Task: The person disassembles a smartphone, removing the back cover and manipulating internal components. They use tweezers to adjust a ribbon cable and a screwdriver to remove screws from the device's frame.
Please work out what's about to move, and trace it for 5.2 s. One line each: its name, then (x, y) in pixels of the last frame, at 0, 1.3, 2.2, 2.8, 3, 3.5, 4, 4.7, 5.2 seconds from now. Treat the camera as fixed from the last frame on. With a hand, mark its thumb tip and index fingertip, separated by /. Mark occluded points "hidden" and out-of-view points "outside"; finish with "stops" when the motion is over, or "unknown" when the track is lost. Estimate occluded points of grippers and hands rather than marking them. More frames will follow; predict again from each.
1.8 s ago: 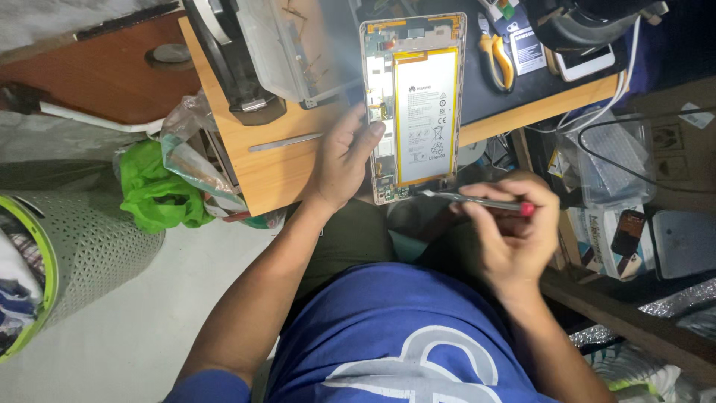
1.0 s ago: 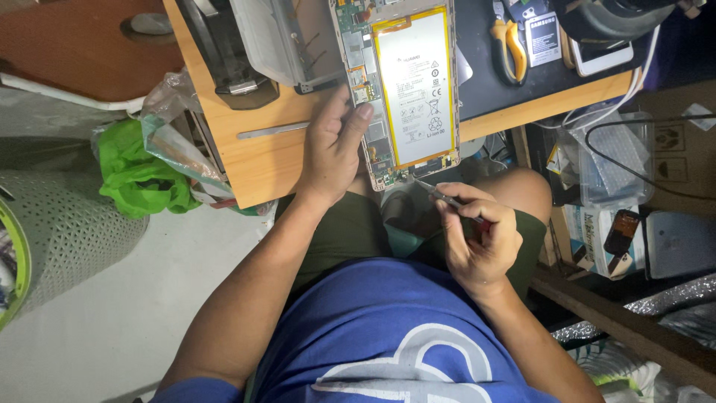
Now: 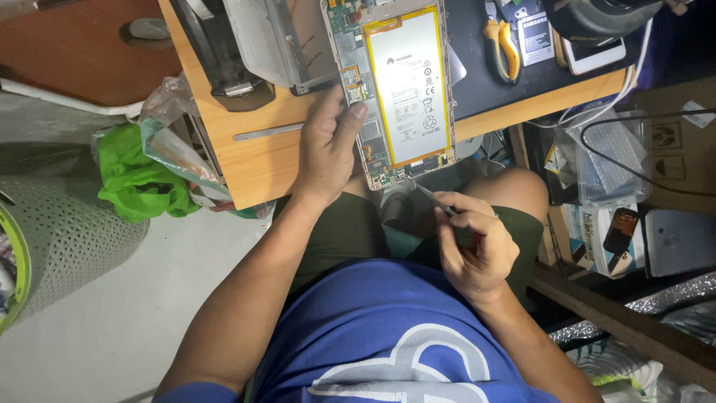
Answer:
opened Huawei phone with exposed battery: (392, 85) (373, 70) (372, 66) (369, 63) (373, 86) (336, 115) (338, 113) stops
precision screwdriver with red cap: (445, 208) (441, 175) (447, 166) (462, 166) (472, 172) (475, 151) (479, 151) (490, 160) (490, 160)
left hand: (362, 108)/(366, 77) (347, 98)/(352, 75) (351, 99)/(350, 73) (365, 120)/(352, 78) (372, 143)/(363, 102) (359, 157)/(358, 128) stops
right hand: (438, 210)/(458, 217) (434, 174)/(458, 192) (452, 175)/(454, 165) (458, 183)/(469, 177) (468, 188)/(479, 184) (469, 165)/(477, 149) (472, 159)/(478, 143) (477, 162)/(489, 146) (478, 163)/(489, 151)

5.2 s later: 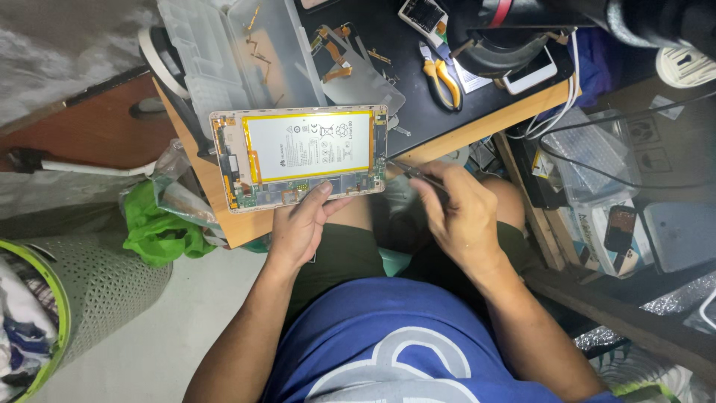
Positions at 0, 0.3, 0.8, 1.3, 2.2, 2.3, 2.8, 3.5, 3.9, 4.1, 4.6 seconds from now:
precision screwdriver with red cap: (427, 179) (426, 180) (439, 169) (451, 152) (429, 140) (435, 145) (448, 189) (417, 199) (419, 193) (420, 192) (401, 179)
right hand: (418, 183)/(424, 172) (417, 183)/(421, 172) (430, 173)/(434, 164) (448, 148)/(452, 144) (428, 149)/(425, 108) (432, 152)/(429, 115) (447, 197)/(440, 177) (420, 205)/(424, 202) (413, 193)/(424, 189) (414, 192)/(423, 189) (404, 188)/(411, 183)

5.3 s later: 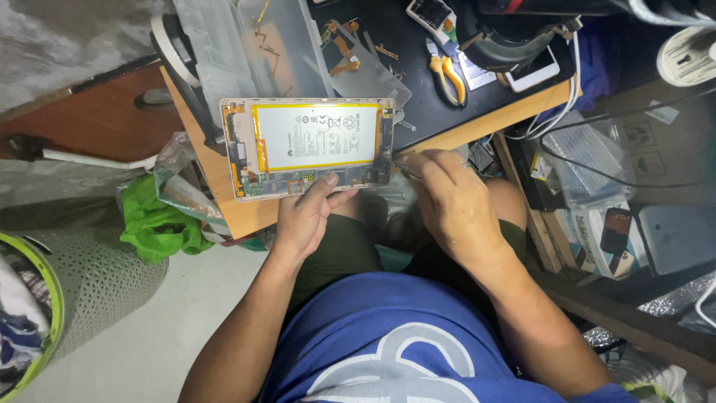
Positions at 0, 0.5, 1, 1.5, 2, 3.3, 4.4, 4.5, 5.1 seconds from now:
precision screwdriver with red cap: (412, 174) (414, 176) (416, 176) (456, 171) (448, 144) (454, 184) (425, 165) (406, 161) (398, 162)
right hand: (416, 181)/(409, 161) (417, 182)/(409, 164) (417, 186)/(412, 165) (442, 168)/(445, 157) (448, 145)/(452, 135) (445, 186)/(442, 170) (411, 164)/(423, 159) (404, 163)/(415, 160) (405, 178)/(398, 155)

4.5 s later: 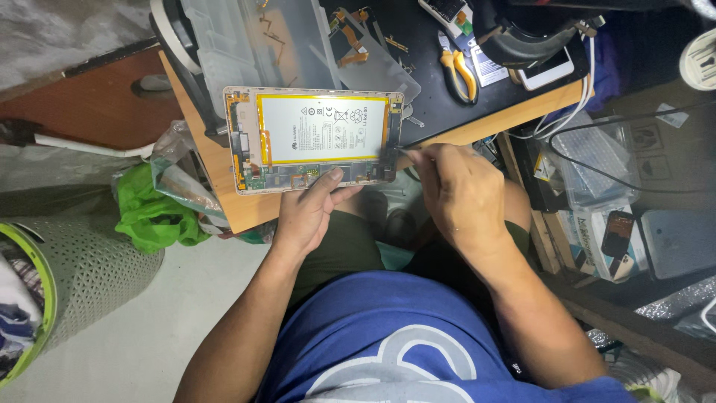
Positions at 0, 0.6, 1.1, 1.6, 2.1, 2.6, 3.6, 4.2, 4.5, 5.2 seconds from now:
opened Huawei phone with exposed battery: (313, 138) (318, 140) (317, 136) (318, 136) (319, 137) (340, 172) (388, 201) (387, 201) (386, 198) (375, 193)
precision screwdriver with red cap: (416, 158) (409, 159) (411, 154) (410, 155) (413, 158) (455, 183) (471, 136) (455, 137) (458, 142) (517, 183)
left hand: (335, 173)/(336, 150) (335, 175)/(336, 153) (335, 172)/(339, 152) (336, 171)/(341, 151) (339, 172)/(341, 149) (365, 206)/(367, 179) (394, 237)/(400, 213) (394, 237)/(401, 214) (392, 234)/(400, 212) (383, 227)/(391, 210)
right hand: (414, 160)/(426, 156) (416, 175)/(410, 151) (424, 162)/(419, 147) (425, 167)/(418, 152) (422, 172)/(419, 154) (456, 195)/(458, 175) (472, 140)/(480, 139) (461, 142)/(444, 100) (458, 138)/(446, 101) (507, 184)/(512, 171)

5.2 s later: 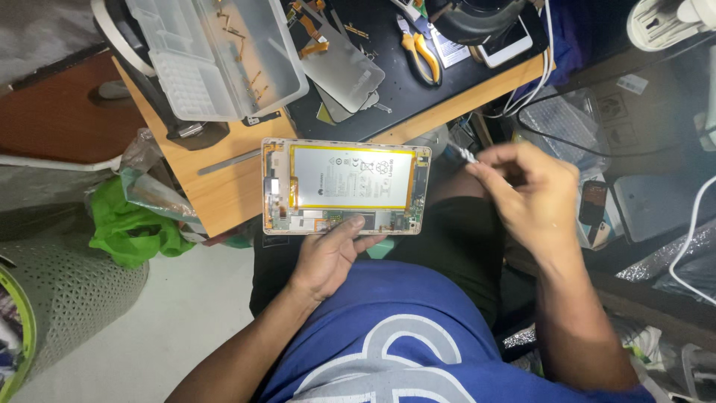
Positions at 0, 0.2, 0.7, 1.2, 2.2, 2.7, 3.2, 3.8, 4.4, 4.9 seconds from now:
opened Huawei phone with exposed battery: (346, 187) (341, 188) (338, 189) (332, 187) (331, 185) (329, 184) (320, 186) (322, 187) (318, 188) (315, 187)
precision screwdriver with red cap: (481, 165) (481, 177) (481, 179) (476, 189) (458, 217) (451, 222) (471, 194) (467, 181) (450, 168) (455, 167)
left hand: (356, 220)/(364, 202) (353, 220)/(361, 201) (355, 221)/(359, 197) (351, 219)/(357, 196) (347, 216)/(353, 197) (343, 215)/(349, 194) (342, 215)/(347, 191) (346, 217)/(351, 192) (345, 217)/(348, 193) (343, 216)/(345, 190)
right hand: (471, 166)/(475, 153) (476, 178)/(478, 171) (474, 179)/(476, 177) (467, 191)/(471, 188) (453, 216)/(462, 213) (443, 220)/(449, 219) (469, 198)/(476, 192) (458, 182)/(466, 179) (437, 166)/(448, 159) (438, 164)/(449, 159)

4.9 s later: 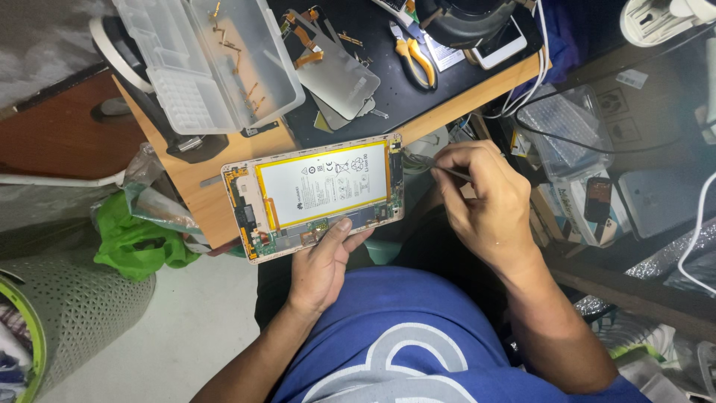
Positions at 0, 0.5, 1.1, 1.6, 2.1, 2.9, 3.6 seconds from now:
opened Huawei phone with exposed battery: (315, 195) (316, 195) (317, 195) (312, 193) (305, 190) stops
precision screwdriver with red cap: (452, 171) (452, 174) (442, 164) (419, 146) (394, 139) (384, 145) (431, 127)
left hand: (344, 222)/(345, 197) (345, 223)/(346, 197) (345, 222)/(346, 197) (340, 218)/(340, 194) (332, 214)/(330, 191) (326, 214)/(321, 191) (326, 215)/(324, 192)
right hand: (435, 169)/(446, 163) (435, 171)/(447, 167) (427, 164)/(445, 157) (413, 157)/(418, 142) (395, 149)/(395, 139) (392, 161)/(383, 143) (423, 129)/(424, 117)

